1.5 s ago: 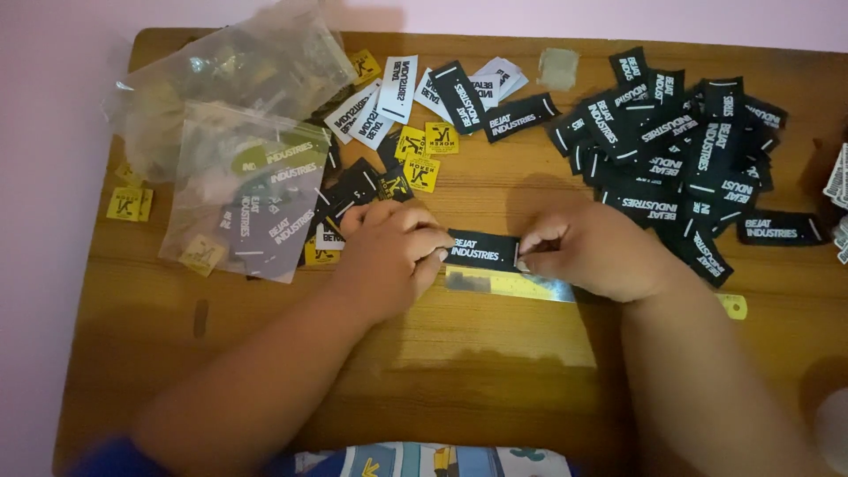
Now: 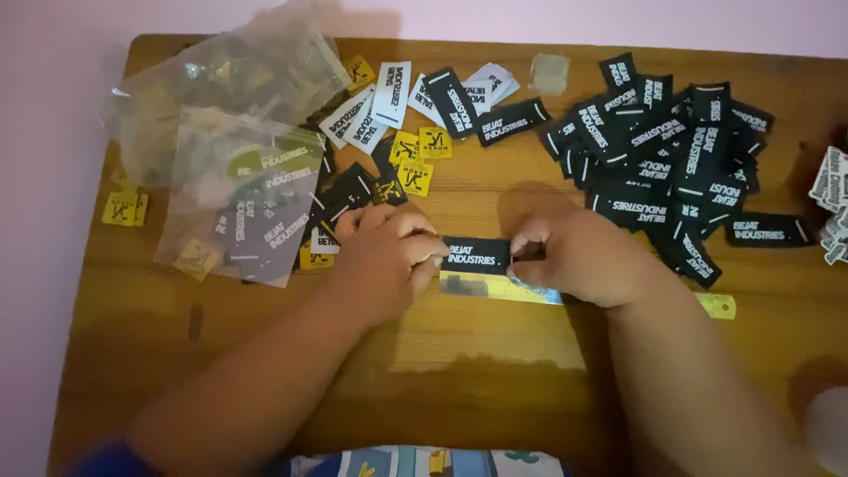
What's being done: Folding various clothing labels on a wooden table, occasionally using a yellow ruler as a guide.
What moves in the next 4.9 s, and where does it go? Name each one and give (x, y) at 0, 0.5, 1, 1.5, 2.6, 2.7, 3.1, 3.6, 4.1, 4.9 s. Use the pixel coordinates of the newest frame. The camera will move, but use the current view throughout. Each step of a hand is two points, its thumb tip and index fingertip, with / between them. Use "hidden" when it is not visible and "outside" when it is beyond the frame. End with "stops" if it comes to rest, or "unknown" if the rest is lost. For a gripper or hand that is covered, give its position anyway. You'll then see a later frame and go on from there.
black BEJAT INDUSTRIES clothing label: (476, 254) (475, 254) (476, 250) (467, 223) (460, 231) (464, 230) (461, 234) (466, 232) (465, 232) (472, 244)
left hand: (436, 261)/(442, 252) (432, 262)/(438, 257) (431, 270)/(443, 260) (441, 276)/(463, 244) (451, 285)/(447, 254) (453, 288)/(448, 257) (451, 284)/(446, 260) (450, 289)/(446, 265) (455, 292)/(441, 275) (445, 283)/(448, 257)
right hand: (509, 277)/(507, 260) (517, 275)/(514, 264) (510, 266)/(513, 257) (483, 259)/(477, 245) (479, 270)/(492, 278) (478, 274)/(485, 278) (472, 279)/(485, 278) (477, 280)/(490, 279) (477, 282)/(483, 276) (496, 270)/(491, 258)

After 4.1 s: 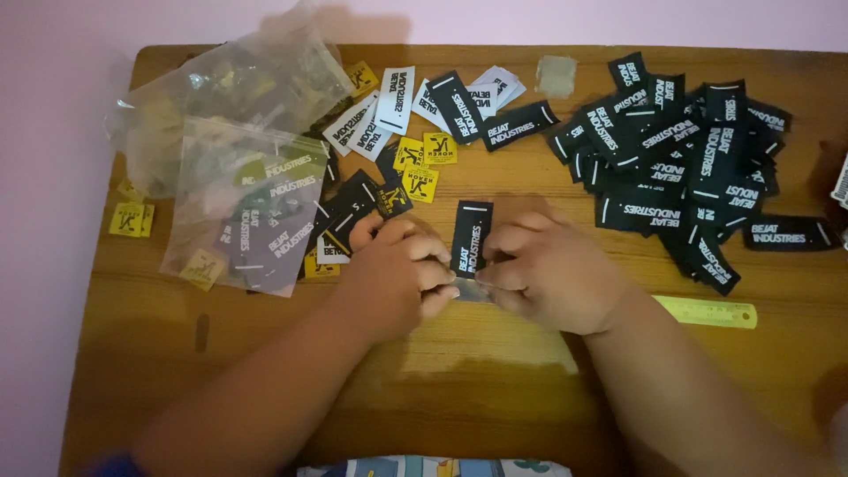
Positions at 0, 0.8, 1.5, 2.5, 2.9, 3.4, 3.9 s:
black BEJAT INDUSTRIES clothing label: (472, 240) (479, 252) (488, 262) (485, 261) (487, 256) (481, 264) (460, 287)
left hand: (462, 301)/(447, 284) (451, 293)/(455, 266) (454, 290)/(454, 262) (454, 294)/(452, 273) (452, 280)/(449, 257) (450, 279)/(452, 249) (452, 282)/(446, 288)
right hand: (484, 291)/(490, 285) (504, 279)/(498, 267) (515, 283)/(503, 250) (518, 287)/(507, 252) (502, 274)/(497, 246) (493, 272)/(477, 258) (463, 296)/(464, 291)

